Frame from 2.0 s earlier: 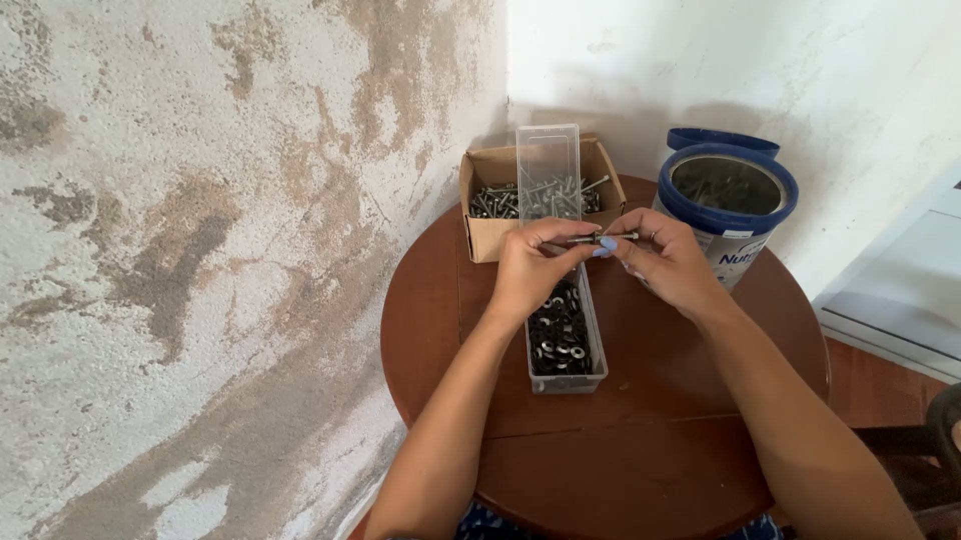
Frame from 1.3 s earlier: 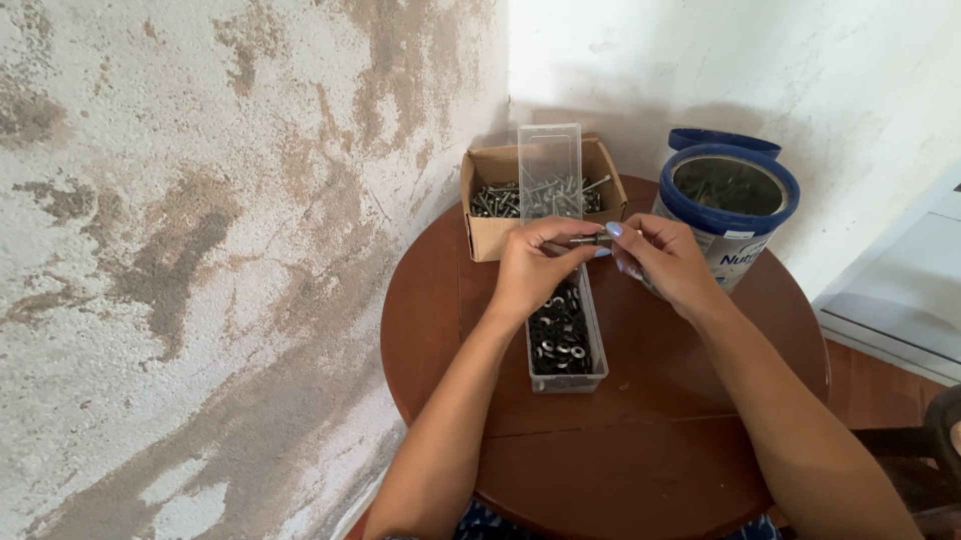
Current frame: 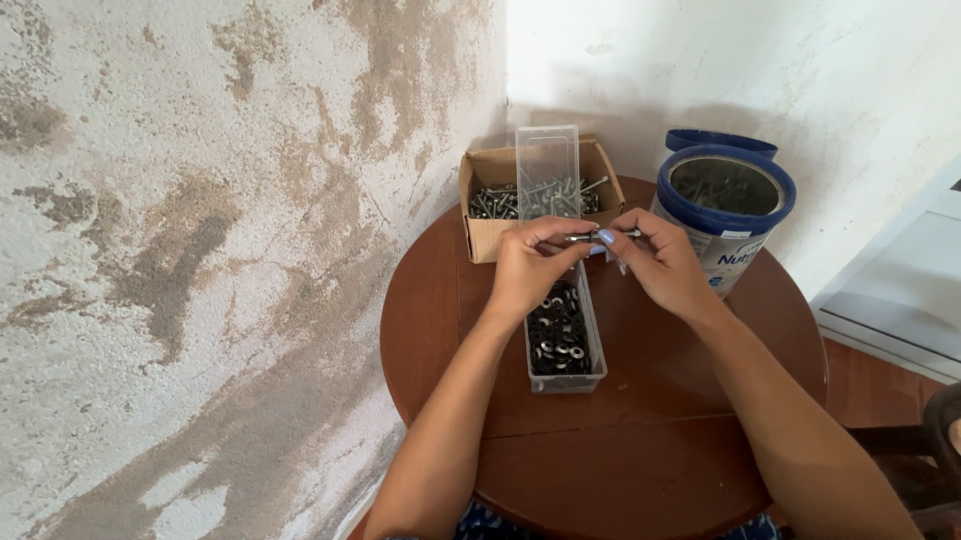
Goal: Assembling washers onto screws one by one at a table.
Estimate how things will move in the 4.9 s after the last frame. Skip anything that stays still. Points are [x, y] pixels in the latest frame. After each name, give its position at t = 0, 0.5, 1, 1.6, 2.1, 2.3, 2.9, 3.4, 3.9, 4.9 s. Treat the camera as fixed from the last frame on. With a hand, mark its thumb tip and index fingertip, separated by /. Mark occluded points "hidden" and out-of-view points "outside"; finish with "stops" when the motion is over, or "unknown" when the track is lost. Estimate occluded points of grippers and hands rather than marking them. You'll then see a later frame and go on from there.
left hand: [602, 246]/[598, 221] [602, 248]/[597, 225] [601, 250]/[601, 228] [595, 248]/[594, 227] [594, 247]/[592, 225] [590, 245]/[588, 223] [583, 233]/[578, 226] [596, 245]/[587, 226] [597, 253]/[587, 227] [588, 232]/[583, 254]
right hand: [606, 231]/[604, 239] [621, 218]/[609, 233] [606, 220]/[619, 265] [614, 232]/[613, 228] [621, 217]/[622, 255] [624, 228]/[617, 239] [623, 233]/[621, 215] [624, 231]/[624, 214] [624, 221]/[617, 225] [613, 234]/[617, 227]

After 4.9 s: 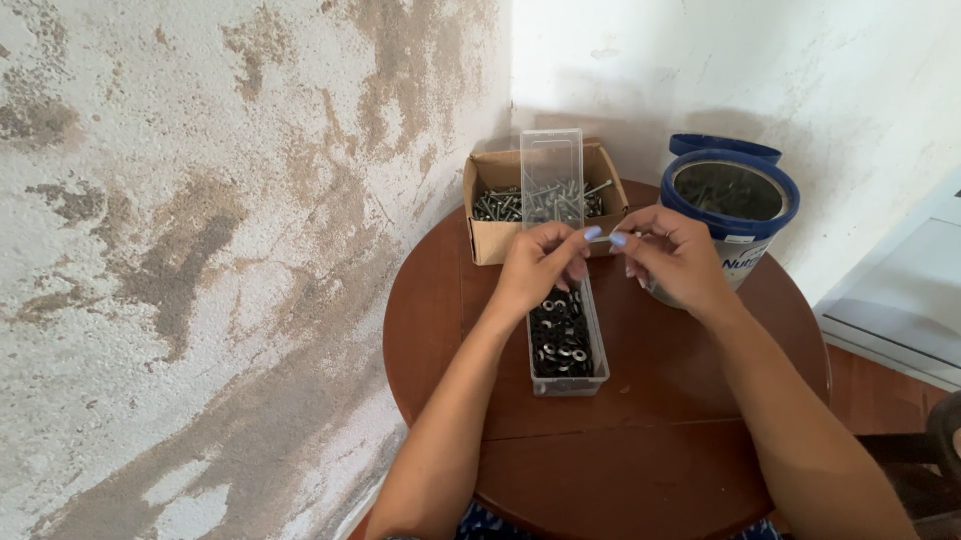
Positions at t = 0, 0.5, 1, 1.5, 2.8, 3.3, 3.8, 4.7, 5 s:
long silver screw: [605, 239] [605, 242] [611, 244] [607, 245] [605, 242] [618, 247] [651, 205] hidden hidden
left hand: [593, 234]/[587, 256] [605, 252]/[593, 235] [587, 230]/[579, 269] [605, 253]/[592, 239] [592, 245]/[590, 225] [593, 237]/[585, 224] [584, 318]/[584, 301] [575, 307]/[566, 312] [576, 308]/[566, 312]
right hand: [618, 236]/[621, 230] [618, 231]/[618, 226] [607, 247]/[618, 224] [617, 230]/[613, 238] [609, 245]/[597, 240] [613, 251]/[623, 247] [642, 216]/[658, 203] [534, 148]/[512, 141] [668, 139]/[672, 135]

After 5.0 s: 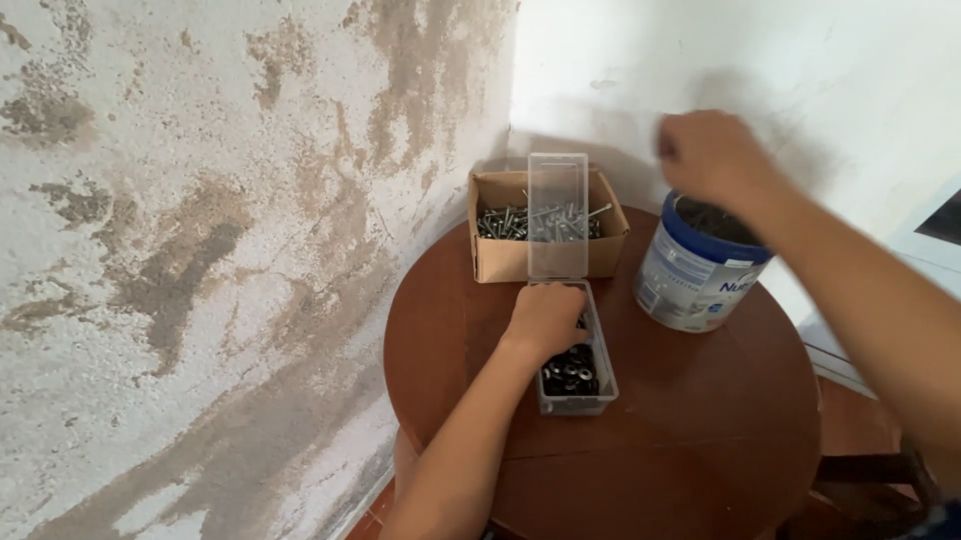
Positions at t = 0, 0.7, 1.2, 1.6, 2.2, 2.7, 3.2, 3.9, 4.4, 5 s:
long silver screw: hidden hidden hidden hidden [606, 227] [609, 246] [600, 248] [598, 251] [603, 255] [602, 260]
black and silver washer: hidden hidden hidden hidden [630, 212] [637, 241] [626, 245] [621, 249] stops
left hand: [577, 325]/[568, 329] [576, 330]/[564, 326] [577, 332]/[569, 323] [575, 333]/[571, 320] [583, 242]/[600, 277] [576, 237]/[580, 273] [571, 237]/[570, 275] [572, 239]/[569, 276] [577, 243]/[575, 275] [580, 240]/[577, 279]
right hand: [668, 165]/[671, 161] [672, 235]/[686, 223] [665, 243]/[670, 234] [669, 239]/[659, 235] [615, 227]/[619, 206] [622, 247]/[627, 232] [619, 256]/[615, 237] [618, 265]/[622, 238] [631, 237]/[620, 268] [623, 251]/[616, 271]

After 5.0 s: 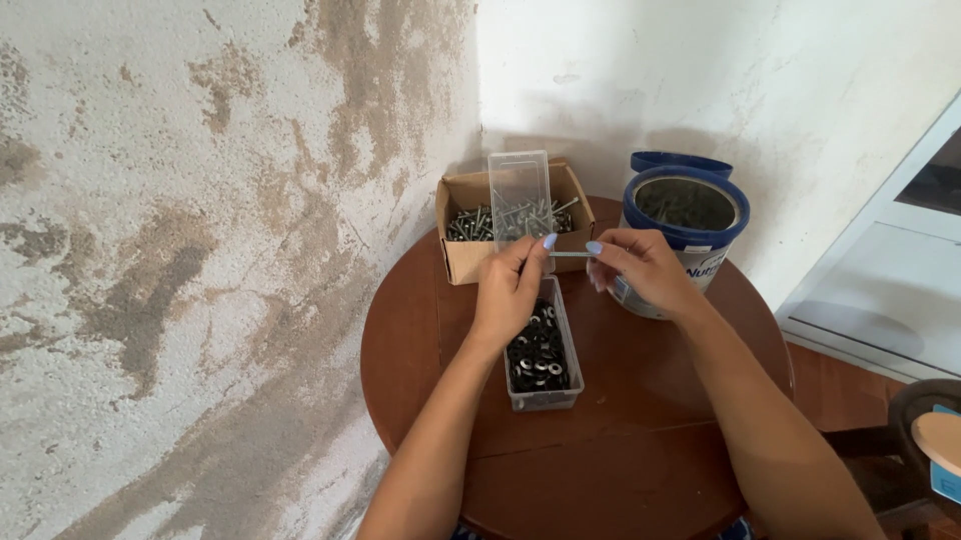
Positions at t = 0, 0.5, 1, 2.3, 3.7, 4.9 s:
right hand: [589, 245]/[586, 265] [587, 262]/[589, 231] [588, 243]/[588, 278] [588, 245]/[586, 277] [590, 251]/[582, 244] [582, 261]/[579, 236]

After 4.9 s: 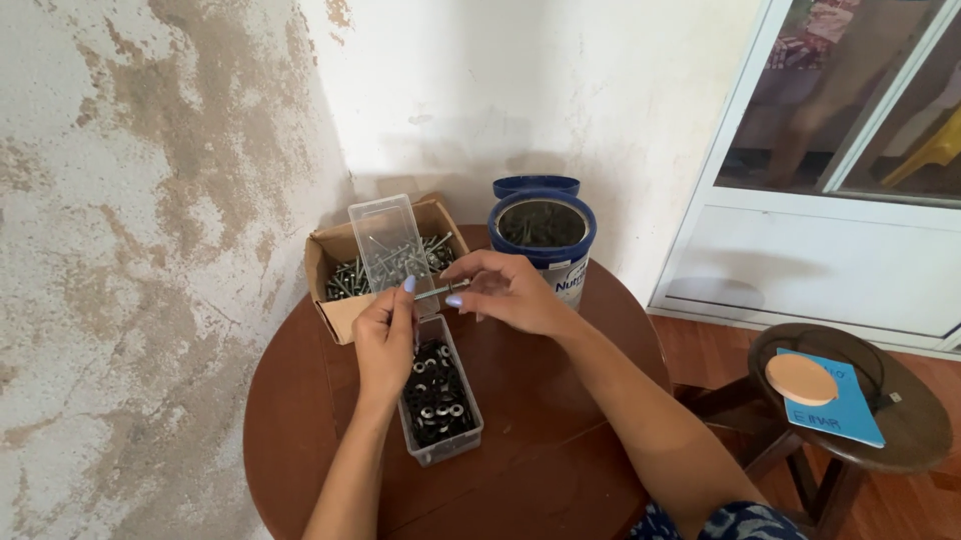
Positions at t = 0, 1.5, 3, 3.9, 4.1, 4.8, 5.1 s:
left hand: [407, 284]/[418, 326] [452, 309]/[445, 286] stops
right hand: [451, 298]/[445, 275] [457, 287]/[460, 308] [456, 282]/[466, 317] [457, 282]/[463, 314] [457, 298]/[458, 286] [458, 291]/[455, 292] [459, 275]/[462, 304]

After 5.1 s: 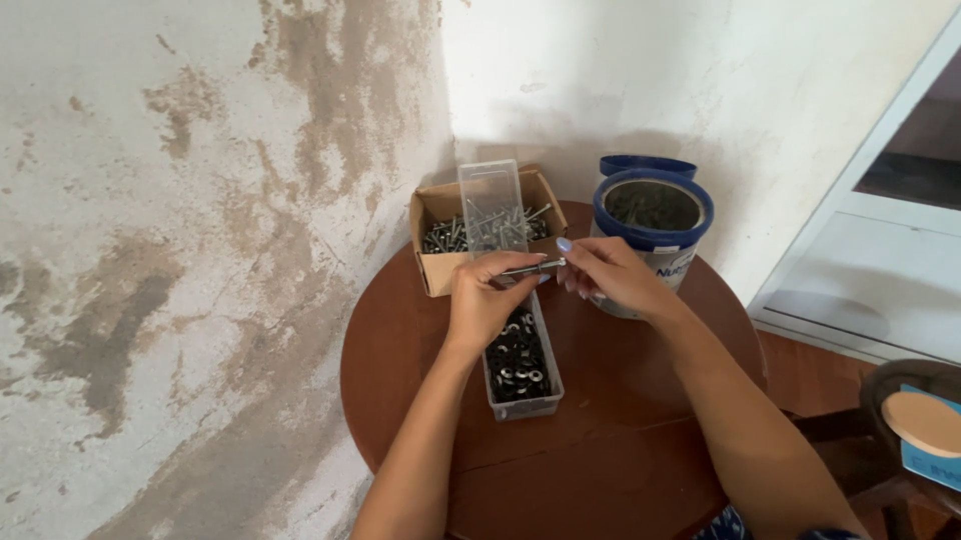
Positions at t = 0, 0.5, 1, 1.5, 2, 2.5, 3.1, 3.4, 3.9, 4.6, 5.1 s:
right hand: [560, 245]/[557, 274] [554, 264]/[553, 250] [553, 260]/[553, 269] [554, 249]/[561, 287] [562, 246]/[557, 249] [553, 253]/[549, 261] [548, 252]/[551, 282] [546, 266]/[543, 267] [548, 260]/[553, 275] [552, 267]/[552, 260] [551, 252]/[559, 283]

